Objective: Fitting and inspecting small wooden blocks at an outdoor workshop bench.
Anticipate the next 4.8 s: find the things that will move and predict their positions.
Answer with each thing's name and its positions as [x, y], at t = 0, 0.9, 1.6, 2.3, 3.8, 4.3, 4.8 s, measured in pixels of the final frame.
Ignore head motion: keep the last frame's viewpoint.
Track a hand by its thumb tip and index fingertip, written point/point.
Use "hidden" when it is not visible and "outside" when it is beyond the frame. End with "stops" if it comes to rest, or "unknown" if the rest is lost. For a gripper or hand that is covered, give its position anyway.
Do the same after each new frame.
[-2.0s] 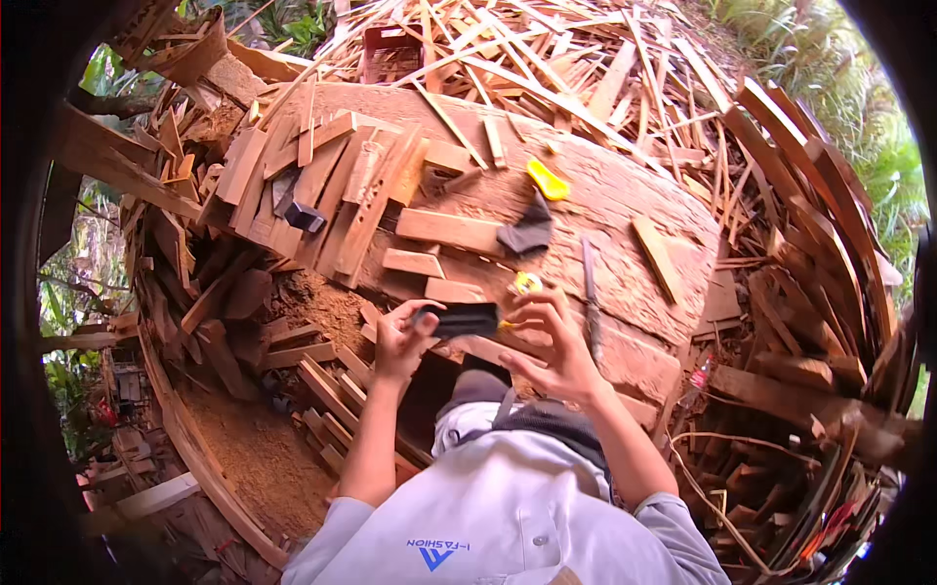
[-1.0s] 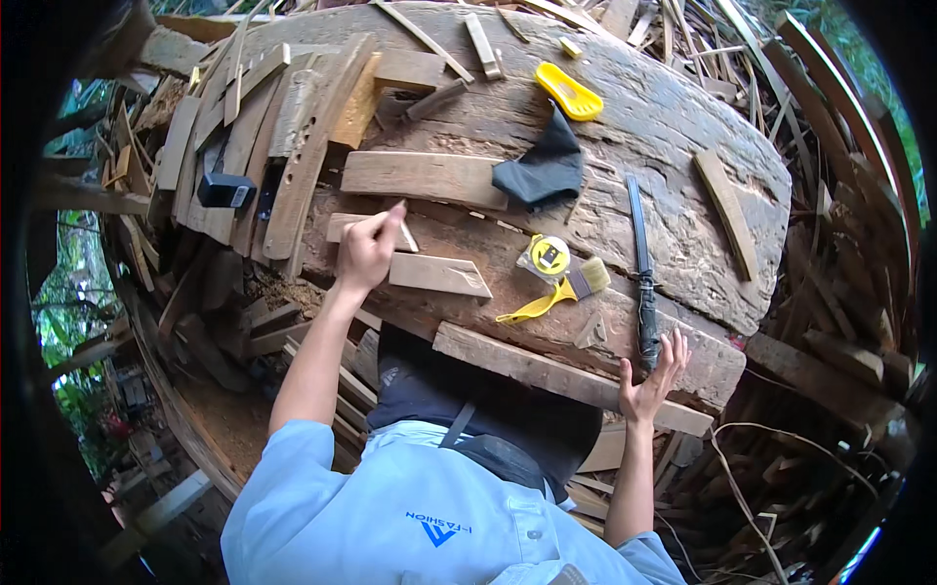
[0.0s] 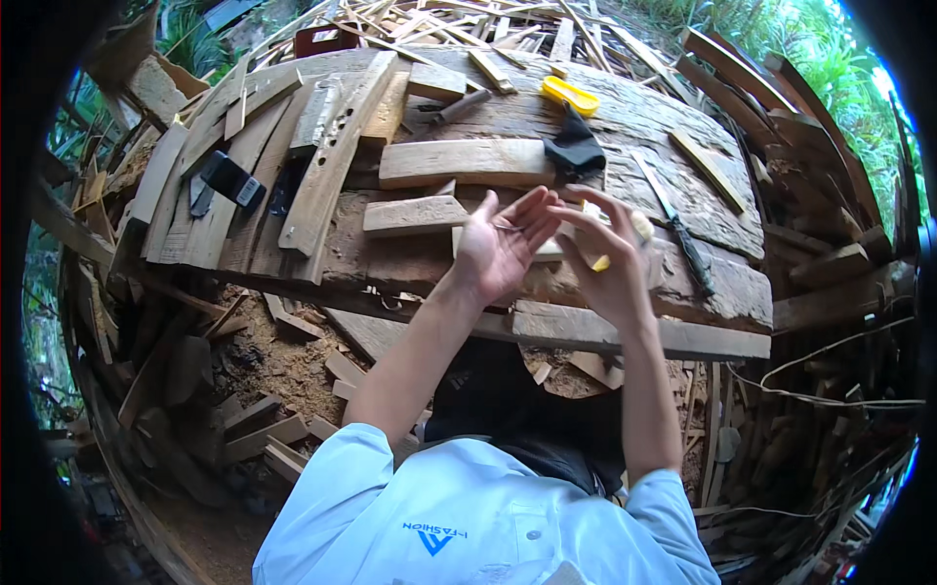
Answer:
mitered wooden block with mortise: [548, 249] hidden [504, 238] [494, 226] [538, 233] [556, 255] [586, 321]
mitered wooden block: [414, 215] [414, 215] [414, 215] [431, 224] [461, 230] [461, 196] [512, 246]
small metal nails: [508, 227] hidden hidden [562, 233] stops
left hand: [494, 194]/[542, 197] [496, 184]/[548, 189] [516, 261]/[479, 233] [447, 242]/[421, 201] [472, 252]/[465, 202] [486, 212]/[452, 179] [510, 269]/[535, 216]
right hand: [563, 242]/[557, 211] [524, 231]/[518, 215] [563, 232]/[566, 219] [490, 272]/[493, 210] [573, 260]/[535, 207] [575, 210]/[535, 209] [580, 306]/[572, 276]

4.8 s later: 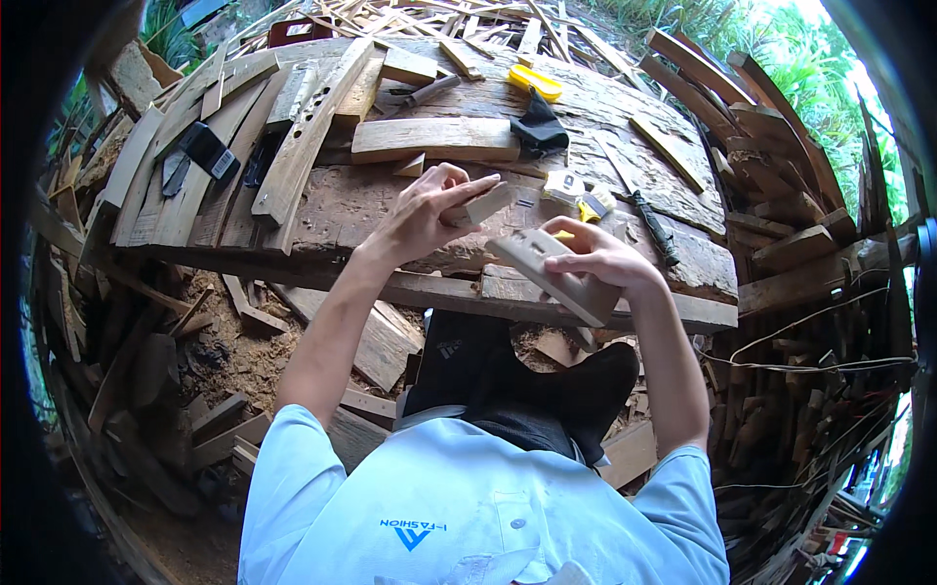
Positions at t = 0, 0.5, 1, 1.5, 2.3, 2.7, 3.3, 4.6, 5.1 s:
mitered wooden block with mortise: [553, 275] [481, 238] [458, 225] [500, 193] [490, 170] [451, 158] [429, 160] [448, 158] [495, 221]
mitered wooden block: [479, 205] [411, 209] [398, 207] [409, 170] [427, 197] [409, 199] [404, 207] [417, 205] [387, 172]
left hand: [476, 234]/[500, 178] [425, 239]/[446, 192] [414, 243]/[422, 194] [433, 205]/[407, 159] [447, 172]/[443, 126] [399, 166]/[398, 138] [401, 177]/[396, 141] [406, 172]/[406, 145] [419, 188]/[417, 167]
right hand: [547, 262]/[536, 239] [470, 229]/[469, 215] [470, 244]/[465, 203] [505, 167]/[493, 172] [486, 168]/[483, 145] [443, 161]/[449, 137] [438, 170]/[452, 154] [454, 165]/[463, 149] [502, 234]/[505, 211]

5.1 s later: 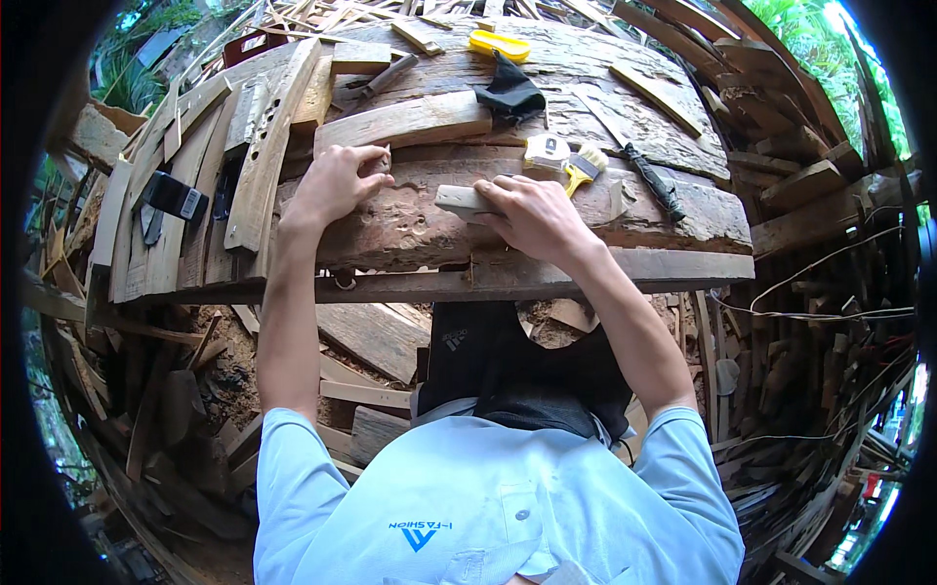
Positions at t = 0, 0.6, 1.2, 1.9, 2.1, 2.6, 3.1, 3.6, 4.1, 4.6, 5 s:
mitered wooden block with mortise: [476, 203] [502, 242] [506, 235] [487, 228] [482, 230] [484, 207] [481, 216] [490, 214] [496, 223] [480, 214] [478, 215]
mitered wooden block: [351, 174] [339, 195] stops
small metal nails: hidden hidden hidden [475, 202] [455, 220] [443, 200] hidden hidden hidden hidden hidden
left hand: [390, 182]/[385, 160] [474, 290]/[480, 232] [474, 234]/[469, 217] [472, 245]/[462, 225] [471, 254]/[461, 228] [464, 231]/[455, 207] [445, 232]/[431, 200] [438, 217]/[437, 203] [438, 211]/[439, 205] [425, 199]/[430, 195] [422, 198]/[426, 191]
right hand: [485, 216]/[485, 189] [505, 186]/[500, 178] [529, 188]/[530, 180] [489, 204]/[487, 190] [471, 218]/[468, 200] [451, 201]/[447, 192] [443, 214]/[436, 202] [441, 219]/[440, 207] [510, 233]/[512, 195] [496, 230]/[493, 197] [496, 231]/[491, 197]

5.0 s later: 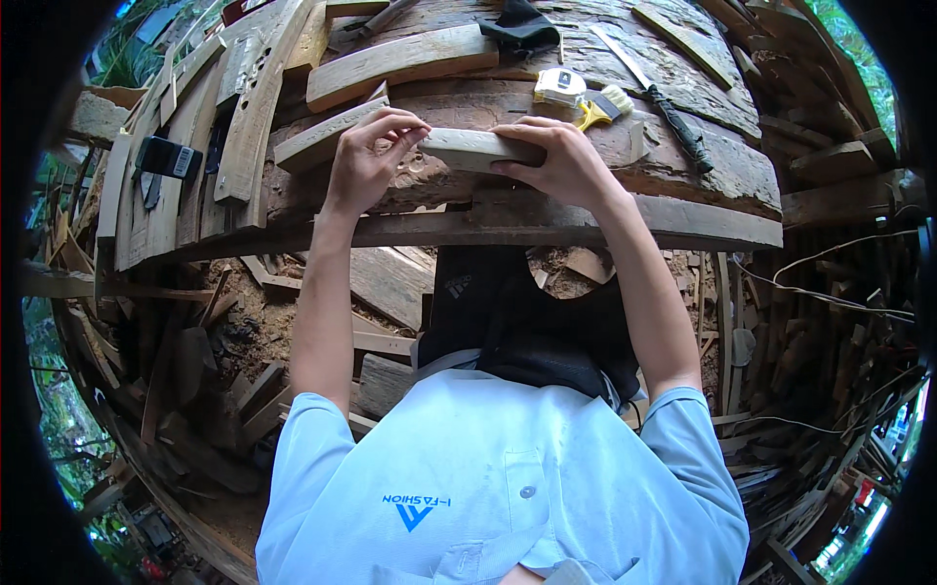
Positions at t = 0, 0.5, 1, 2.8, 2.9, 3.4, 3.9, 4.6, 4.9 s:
mitered wooden block with mortise: [482, 151] [487, 148] [481, 149] [466, 133] stops
thick gray wooden block: [239, 67] [239, 67] [239, 67] [239, 67] [239, 67] [249, 80] [243, 28] [451, 63] [446, 94]
left hand: [419, 133]/[424, 125] [427, 136]/[430, 128] [419, 146]/[420, 137] [409, 122]/[409, 112] [409, 123]/[410, 113] [425, 137]/[419, 124] [408, 132]/[405, 123] stops
right hand: [501, 168]/[496, 132] [506, 165]/[500, 131] [509, 167]/[506, 130] [488, 150]/[497, 111] [458, 114]/[474, 81] [221, 81]/[242, 37] [238, 33]/[255, 13] [475, 121]/[481, 72] [478, 139]/[472, 71]

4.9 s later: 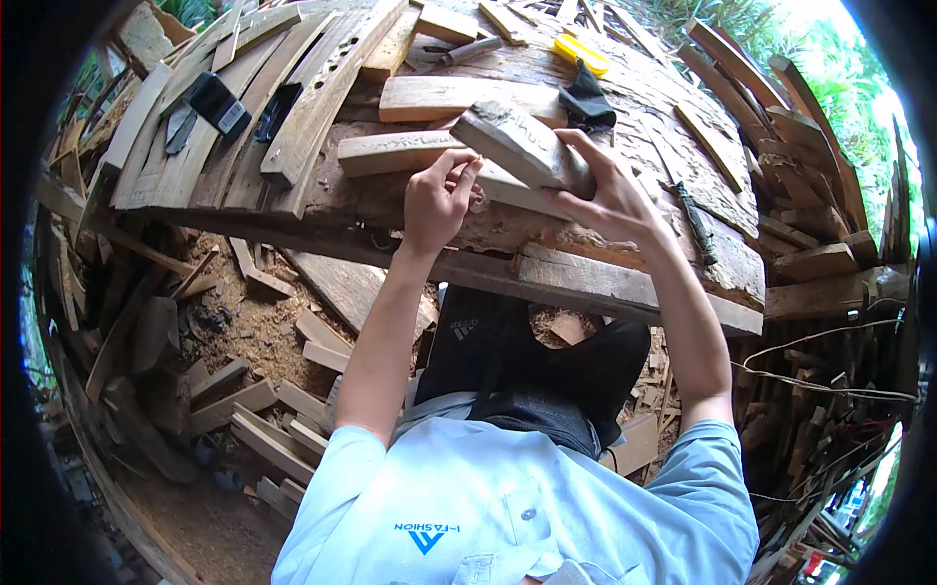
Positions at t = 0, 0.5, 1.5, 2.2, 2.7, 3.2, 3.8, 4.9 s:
mitered wooden block with mortise: [520, 192] [520, 192] [520, 192] [521, 174] [507, 174] [514, 177] [504, 175] [500, 178]
thick gray wooden block: [523, 149] [530, 157] [532, 152] [611, 175] [604, 209] [605, 217] [617, 167] [604, 185]
left hand: [478, 164]/[475, 163] [478, 162]/[477, 161] [490, 159]/[480, 147] [539, 185]/[498, 135] [491, 178]/[505, 151] [547, 166]/[550, 157] [553, 166]/[551, 159] [554, 175]/[551, 164]
right hand: [547, 200]/[551, 136] [555, 203]/[562, 150] [553, 186]/[564, 148] [630, 190]/[600, 198] [626, 234]/[603, 212] [628, 241]/[607, 218] [627, 221]/[641, 185] [619, 223]/[638, 190]

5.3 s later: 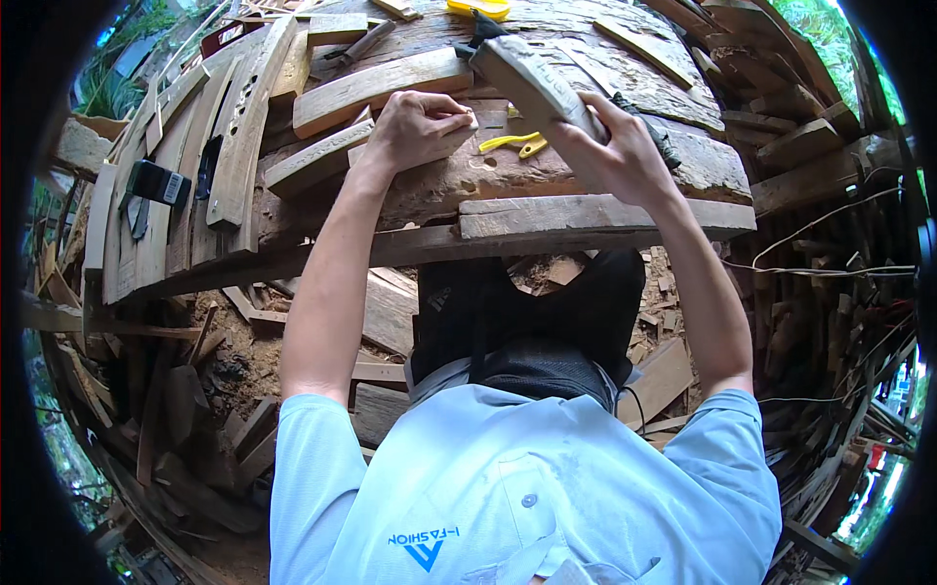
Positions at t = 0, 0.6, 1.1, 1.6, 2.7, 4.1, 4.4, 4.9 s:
thick gray wooden block: [539, 94] [525, 119] [557, 101] [542, 125] [510, 103] [518, 91] stops
left hand: [470, 127]/[465, 117] [471, 124]/[467, 115] [482, 144]/[478, 114] [498, 140]/[499, 109] [473, 142]/[457, 117] [480, 132]/[458, 121] [470, 134]/[461, 109] [466, 134]/[459, 117]
right hand: [557, 131]/[564, 102] [543, 147]/[561, 109] [570, 130]/[572, 107] [569, 151]/[564, 136] [538, 131]/[550, 113] [536, 139]/[551, 101] [539, 134]/[548, 93] [542, 136]/[557, 97]

